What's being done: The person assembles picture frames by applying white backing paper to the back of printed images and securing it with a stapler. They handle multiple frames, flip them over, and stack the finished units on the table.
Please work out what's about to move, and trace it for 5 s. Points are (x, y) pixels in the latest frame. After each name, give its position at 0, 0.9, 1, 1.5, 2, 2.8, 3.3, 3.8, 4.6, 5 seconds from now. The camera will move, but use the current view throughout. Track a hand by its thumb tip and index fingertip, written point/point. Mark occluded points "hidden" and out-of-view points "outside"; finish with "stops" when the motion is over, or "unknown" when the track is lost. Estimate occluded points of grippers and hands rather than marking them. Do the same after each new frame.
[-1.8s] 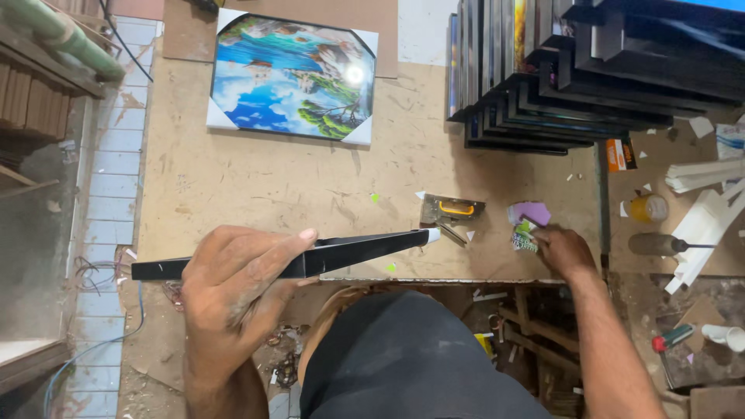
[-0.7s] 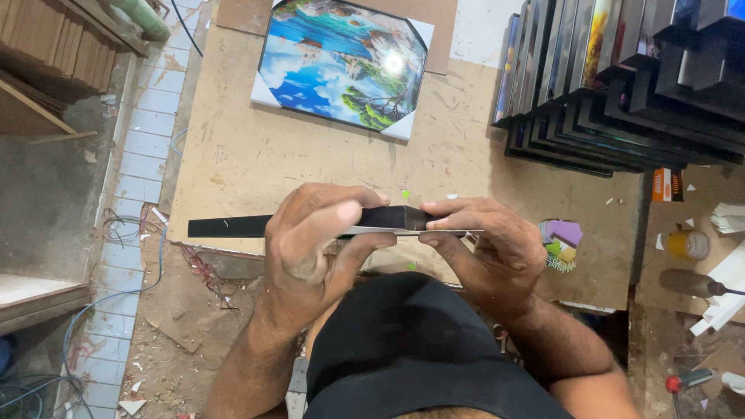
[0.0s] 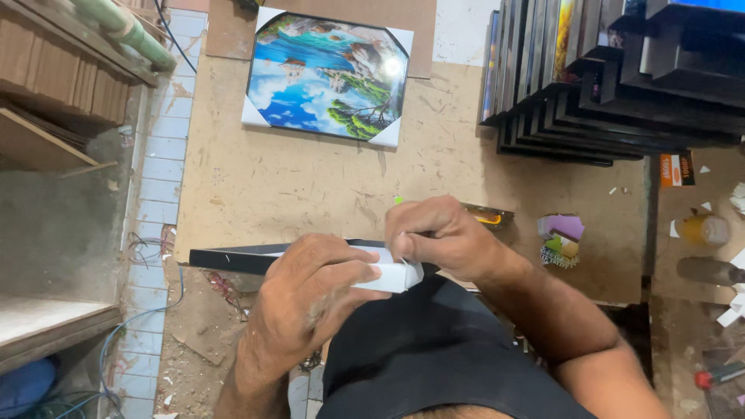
black picture frame with cave and sunset print: (314, 256) (374, 283) (375, 288) (354, 308) (346, 306) (390, 274) (367, 251) (354, 240) (305, 231) (296, 237)
metal staple gun with yellow handle: (487, 216) (468, 228) (468, 231) (457, 340) (437, 347) (473, 220) stops
white paper corner protector: (390, 276) (426, 350) (436, 359) (416, 386) (416, 393) (472, 319) (263, 220) (238, 229) (189, 233) (181, 235)
white paper corner protector: hidden hidden hidden hidden hidden hidden hidden (518, 230) (399, 240) (383, 242)
left hand: (382, 297)/(368, 262) (414, 369)/(416, 329) (424, 378)/(426, 337) (409, 401)/(405, 366) (410, 402)/(406, 367) (289, 260)/(284, 253) (361, 315)/(377, 276) (394, 270)/(404, 228) (383, 254)/(344, 230) (376, 269)/(363, 239)
right hand: (397, 248)/(399, 265) (475, 249)/(480, 234) (465, 243)/(467, 233) (491, 352)/(465, 325) (474, 359)/(455, 330) (523, 233)/(551, 208) (558, 245)/(556, 238) (563, 238)/(555, 239) (418, 240)/(433, 227) (405, 256)/(424, 231)

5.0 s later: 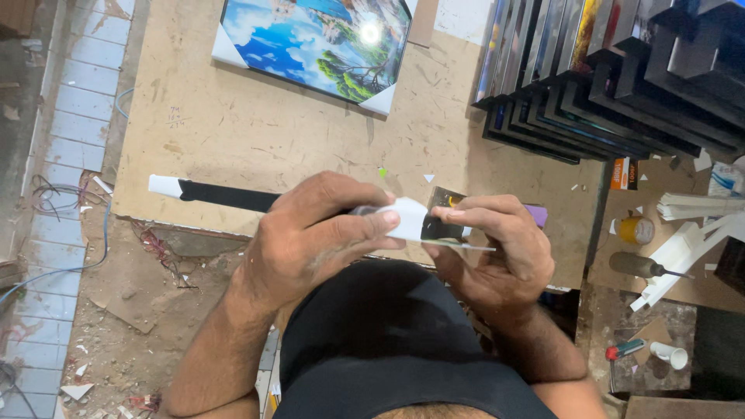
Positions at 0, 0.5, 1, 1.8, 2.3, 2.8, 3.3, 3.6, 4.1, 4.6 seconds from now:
black picture frame with cave and sunset print: (309, 205) (300, 226) (304, 250) (290, 269) (294, 273) (315, 263) (321, 225) (321, 172) (310, 95) (318, 20)
metal staple gun with yellow handle: (448, 200) (448, 200) (457, 209) (385, 320) (382, 343) (429, 210) (464, 222) stops
white paper corner protector: (165, 185) (176, 194) (186, 167) (172, 185) (174, 198) (166, 203) (177, 166) (170, 104) outside outside
white paper corner protector: (410, 221) (392, 282) (326, 337) (334, 381) (343, 388) (332, 340) (350, 266) (394, 153) (406, 63) outside
left hand: (398, 250)/(397, 216) (386, 301)/(401, 241) (316, 335)/(336, 305) (317, 386)/(327, 349) (339, 393)/(342, 353) (332, 356)/(330, 323) (378, 286)/(378, 244) (263, 166)/(164, 112) (201, 56)/(209, 60) (248, 41)/outside
right hand: (428, 238)/(456, 213) (391, 247)/(404, 269) (439, 217)/(455, 194) (418, 343)/(409, 315) (417, 359)/(412, 336) (422, 226)/(441, 215) (418, 267)/(422, 228) (423, 205)/(423, 200) (376, 91)/(384, 89) (355, 34)/(402, 20)

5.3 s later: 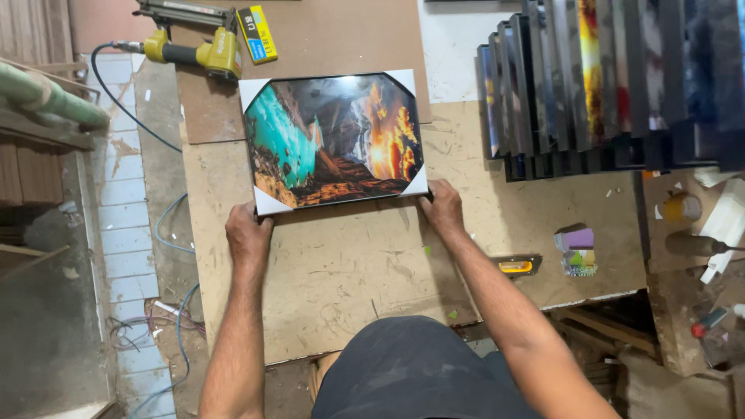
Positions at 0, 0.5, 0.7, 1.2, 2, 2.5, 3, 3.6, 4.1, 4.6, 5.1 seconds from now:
black picture frame with blue moon and tree print: hidden outside outside outside (467, 351) (531, 398) (506, 396) (490, 382) (510, 406) (555, 407) (529, 411)
metal staple gun with yellow handle: (513, 267) (513, 267) (508, 272) (494, 266) (494, 266) (494, 266) (494, 266) hidden hidden (484, 271) (477, 272)
white paper corner protector: hidden hidden hidden hidden hidden hidden (605, 369) (592, 385) outside outside outside
left hand: (277, 203)/(265, 185) (485, 226)/(476, 214) (624, 182)/(619, 157) (721, 233)/(721, 218) (381, 389)/(358, 370) outside/(521, 398) outside/(625, 403) outside/(623, 417) outside outside outside
right hand: (406, 186)/(409, 171) (492, 261)/(502, 239) (551, 281)/(559, 266) (627, 295)/(626, 282) (599, 287)/(607, 263) (615, 253)/(614, 250) (638, 369)/(657, 355) (614, 380)/(631, 371) (607, 396)/(593, 401) (508, 292)/(516, 275) (503, 296)/(503, 286)

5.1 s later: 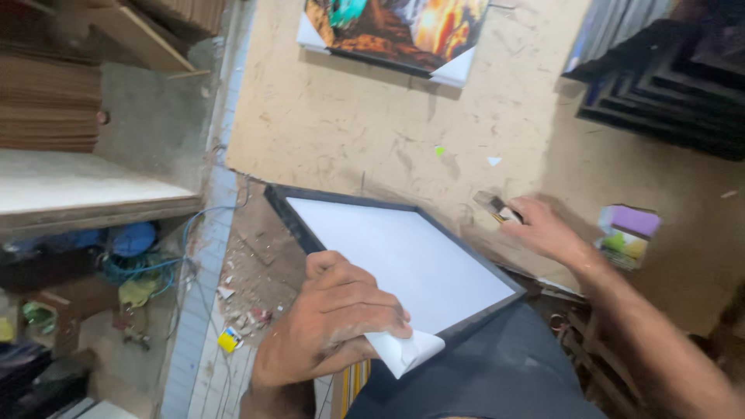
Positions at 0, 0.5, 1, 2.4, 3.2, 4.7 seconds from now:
black picture frame with blue moon and tree print: (396, 262) (372, 258) (375, 257) (393, 233) (332, 210) (403, 244)
metal staple gun with yellow handle: (498, 209) (445, 328) (452, 311) (569, 223) stops
white paper corner protector: (405, 350) (390, 361) (398, 352) (559, 278) hidden (553, 302)
white paper corner protector: hidden hidden hidden hidden (541, 229) (438, 316)
left hand: (386, 354)/(398, 326) (388, 359)/(391, 334) (384, 357)/(388, 326) (388, 257)/(396, 214) (440, 268)/(423, 197) (417, 332)/(428, 292)
right hand: (495, 222)/(504, 216) (454, 341)/(473, 334) (464, 328)/(462, 322) (618, 256)/(624, 233) (577, 254)/(607, 230) (483, 206)/(485, 218)

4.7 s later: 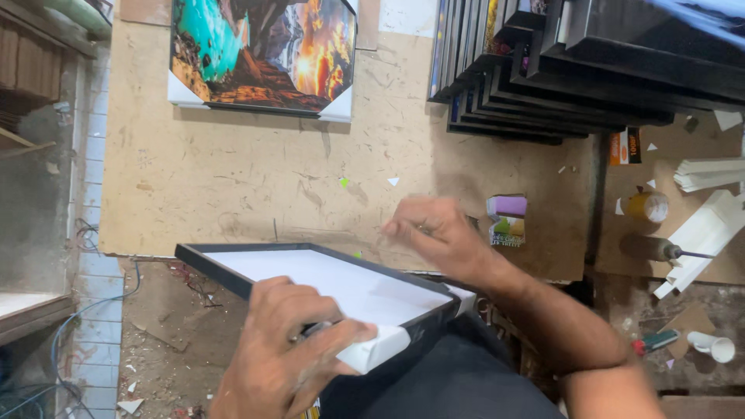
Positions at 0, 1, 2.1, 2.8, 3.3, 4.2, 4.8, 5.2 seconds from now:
black picture frame with blue moon and tree print: (326, 289) (288, 316) (359, 290) (387, 305) (281, 288) (222, 296) (182, 294) (187, 295)
metal staple gun with yellow handle: (466, 226) (387, 346) (433, 201) (430, 211) stops
white paper corner protector: (463, 300) hidden hidden (443, 287) (321, 248) hidden hidden hidden
white paper corner protector: (375, 347) (341, 417) (462, 347) (535, 353) (421, 258) hidden hidden hidden
white paper corner protector: hidden hidden hidden hidden hidden (430, 230) (289, 297) (272, 303)
left hand: (360, 370)/(360, 328) (330, 418)/(329, 397) (283, 298)/(246, 264) (276, 304)/(282, 272) (194, 336)/(215, 303) (272, 304)/(245, 267) (262, 313)/(194, 283) (272, 335)/(235, 306)
right hand: (389, 230)/(394, 240) (398, 357)/(410, 345) (419, 211)/(433, 204) (424, 217)/(439, 209) (495, 243)/(512, 210) (467, 248)/(469, 239) (327, 289)/(333, 278) (305, 327)/(312, 278)

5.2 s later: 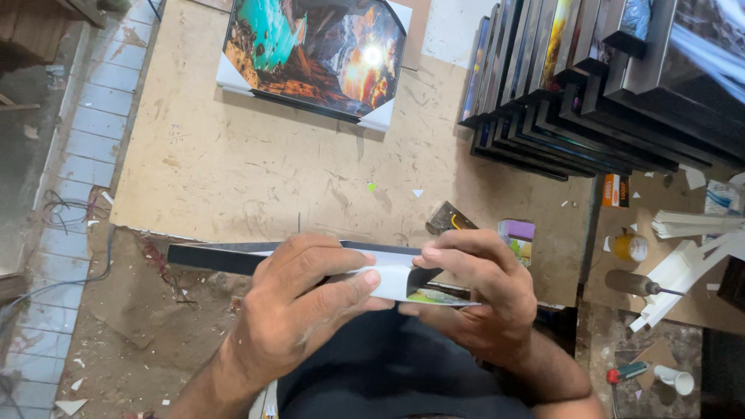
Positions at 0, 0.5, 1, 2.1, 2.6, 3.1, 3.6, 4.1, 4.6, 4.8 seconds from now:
black picture frame with blue moon and tree print: (309, 261) (316, 264) (324, 269) (290, 283) (283, 280) (308, 289) (282, 281) (322, 285) (347, 246) (333, 241)
metal staple gun with yellow handle: (452, 221) (452, 221) (456, 226) (357, 351) (349, 347) (399, 226) (447, 231) stops
white paper corner protector: hidden (356, 235) (358, 223) (325, 232) (326, 232) (332, 236) (350, 241) (269, 215) (218, 215) (191, 229)
white paper corner protector: hidden (466, 257) (453, 275) hidden hidden (430, 292) (433, 293) (386, 247) hidden hidden
white paper corner protector: (390, 277) (385, 319) (336, 342) (316, 393) (314, 393) (287, 355) (250, 331) (445, 336) (486, 256) (472, 250)
white paper corner protector: hidden hidden hidden hidden hidden hidden hidden hidden (535, 218) (507, 276)
left hand: (381, 309)/(372, 273) (364, 343)/(380, 289) (311, 354)/(328, 320) (315, 394)/(314, 366) (313, 390)/(307, 361) (238, 278)/(216, 251) (130, 204)/(142, 199) (207, 261)/(233, 263) (376, 283)/(373, 233) (396, 275)/(395, 220)
right hand: (408, 306)/(435, 257) (360, 287)/(386, 303) (432, 234)/(454, 217) (364, 358)/(386, 338) (352, 356)/(378, 342) (392, 235)/(406, 229) (488, 233)/(523, 213) (536, 256)/(523, 238) (575, 236)/(567, 230) (517, 264)/(527, 255)

